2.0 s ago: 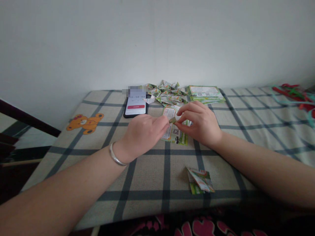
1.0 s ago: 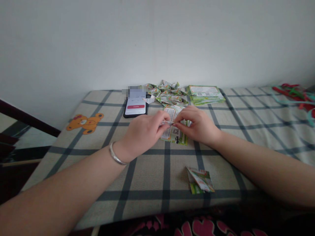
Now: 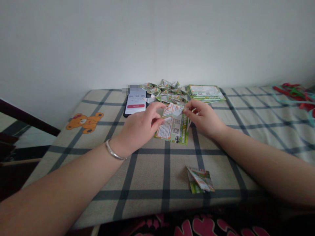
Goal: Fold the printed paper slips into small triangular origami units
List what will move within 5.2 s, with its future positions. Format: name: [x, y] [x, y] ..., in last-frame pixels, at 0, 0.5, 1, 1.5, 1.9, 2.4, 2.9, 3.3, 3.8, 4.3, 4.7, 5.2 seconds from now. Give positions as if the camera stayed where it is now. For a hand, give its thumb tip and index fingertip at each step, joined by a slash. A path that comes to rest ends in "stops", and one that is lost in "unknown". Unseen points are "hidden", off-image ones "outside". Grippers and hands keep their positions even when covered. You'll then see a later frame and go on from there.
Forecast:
folded green-and-white printed paper slip: [173, 111] [168, 122] [169, 122] [171, 121] [170, 123] [171, 123] [171, 124] [171, 124] [170, 118] [169, 113] [169, 118] [170, 122]
left hand: [161, 121]/[164, 107] [166, 124]/[166, 121] [166, 124]/[168, 122] [165, 120]/[164, 125] [166, 121]/[165, 125] [168, 122]/[168, 124] [167, 122]/[167, 127] [167, 121]/[166, 124] [164, 120]/[164, 121] [161, 120]/[166, 109] [163, 121]/[166, 117] [163, 121]/[167, 117]
right hand: [184, 111]/[186, 114] [176, 122]/[179, 125] [174, 122]/[177, 124] [173, 119]/[174, 124] [174, 124]/[173, 125] [175, 125]/[175, 127] [176, 126]/[175, 127] [178, 125]/[176, 125] [178, 115]/[180, 118] [179, 113]/[180, 112] [177, 119]/[175, 119] [176, 122]/[170, 121]

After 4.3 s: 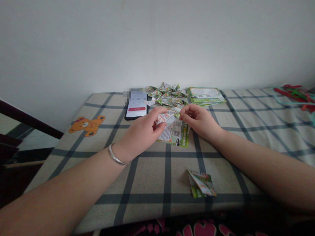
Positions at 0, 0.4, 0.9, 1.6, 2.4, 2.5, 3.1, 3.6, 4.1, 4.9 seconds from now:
folded green-and-white printed paper slip: [169, 117] [170, 122] [170, 125] [172, 126] stops
left hand: [162, 124]/[167, 113] [164, 125]/[167, 121] [164, 125]/[168, 121] [167, 126]/[168, 125] [168, 127]/[166, 127] [167, 127]/[165, 128] [168, 128]/[165, 129] [168, 128]/[166, 130] stops
right hand: [179, 116]/[181, 116] [177, 123]/[176, 123] [176, 126]/[171, 125] [175, 124]/[173, 128] [177, 127]/[177, 129] [177, 128]/[176, 128] [174, 128]/[174, 129] [175, 129]/[175, 130] stops

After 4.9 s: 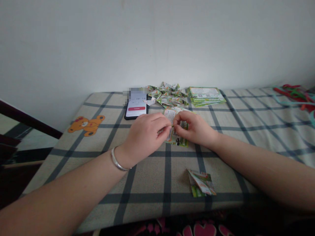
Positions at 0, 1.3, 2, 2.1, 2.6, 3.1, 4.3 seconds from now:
folded green-and-white printed paper slip: [172, 127] [170, 121] [171, 118] [170, 119] [170, 119] [169, 121] [171, 122]
left hand: [169, 126]/[168, 131] [166, 122]/[168, 123] [165, 121]/[166, 117] [164, 120]/[167, 116] [169, 127]/[170, 113] stops
right hand: [177, 128]/[176, 129] [174, 124]/[175, 125] [175, 117]/[179, 118] [174, 122]/[178, 120] [175, 123]/[176, 122] [173, 124]/[174, 121] [177, 123]/[177, 117]

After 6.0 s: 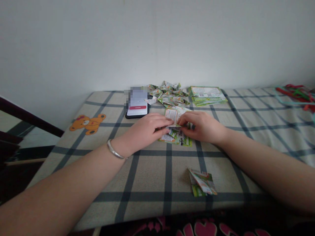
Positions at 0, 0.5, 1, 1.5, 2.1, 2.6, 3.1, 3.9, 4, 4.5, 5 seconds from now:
left hand: [170, 130]/[175, 124] [168, 128]/[171, 122] [164, 127]/[165, 127] [165, 125]/[160, 132] [161, 127]/[162, 127] [160, 128]/[160, 128] [159, 128]/[163, 128] [161, 128]/[164, 126] [161, 128]/[164, 125] [161, 129]/[160, 130] [163, 127]/[167, 124]
right hand: [183, 128]/[181, 128] [181, 127]/[181, 127] [180, 129]/[179, 131] [181, 126]/[177, 126] [180, 127]/[179, 131] [178, 130]/[177, 134] [178, 132]/[177, 137] [178, 132]/[175, 135] [179, 130]/[176, 133] [181, 131]/[178, 135] [182, 133]/[182, 139]

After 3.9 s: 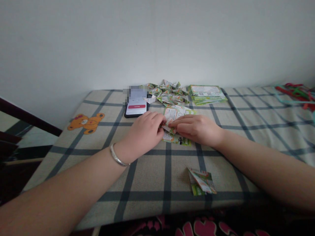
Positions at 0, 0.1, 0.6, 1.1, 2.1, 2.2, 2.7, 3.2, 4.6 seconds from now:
left hand: [160, 128]/[164, 125] [161, 128]/[163, 125] [160, 128]/[159, 129] [162, 126]/[166, 123] [167, 132]/[170, 133] [167, 133]/[170, 133] [166, 133]/[171, 132] [164, 132]/[173, 131] [166, 129]/[168, 127]
right hand: [177, 131]/[174, 134] [178, 129]/[176, 133] [180, 130]/[177, 134] [181, 133]/[181, 138] [183, 133]/[184, 138] [184, 133]/[186, 137] [179, 130]/[175, 128] [179, 129]/[174, 126] [180, 135]/[179, 137]

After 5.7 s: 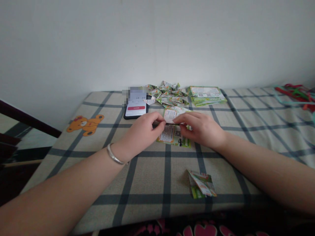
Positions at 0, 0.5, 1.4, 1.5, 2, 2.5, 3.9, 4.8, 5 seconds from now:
left hand: [164, 123]/[165, 126] [165, 123]/[164, 119] [164, 120]/[163, 114] [167, 123]/[166, 117] [168, 121]/[169, 124] [169, 126]/[166, 126] [167, 121]/[161, 131] [165, 132]/[166, 132] [166, 134]/[165, 133]
right hand: [182, 126]/[176, 125] [179, 124]/[181, 125] [179, 123]/[180, 124] [179, 124]/[180, 125] [178, 122]/[182, 125] [178, 119]/[185, 122] [175, 124]/[181, 128] [178, 134]/[176, 132] [179, 134]/[178, 134]

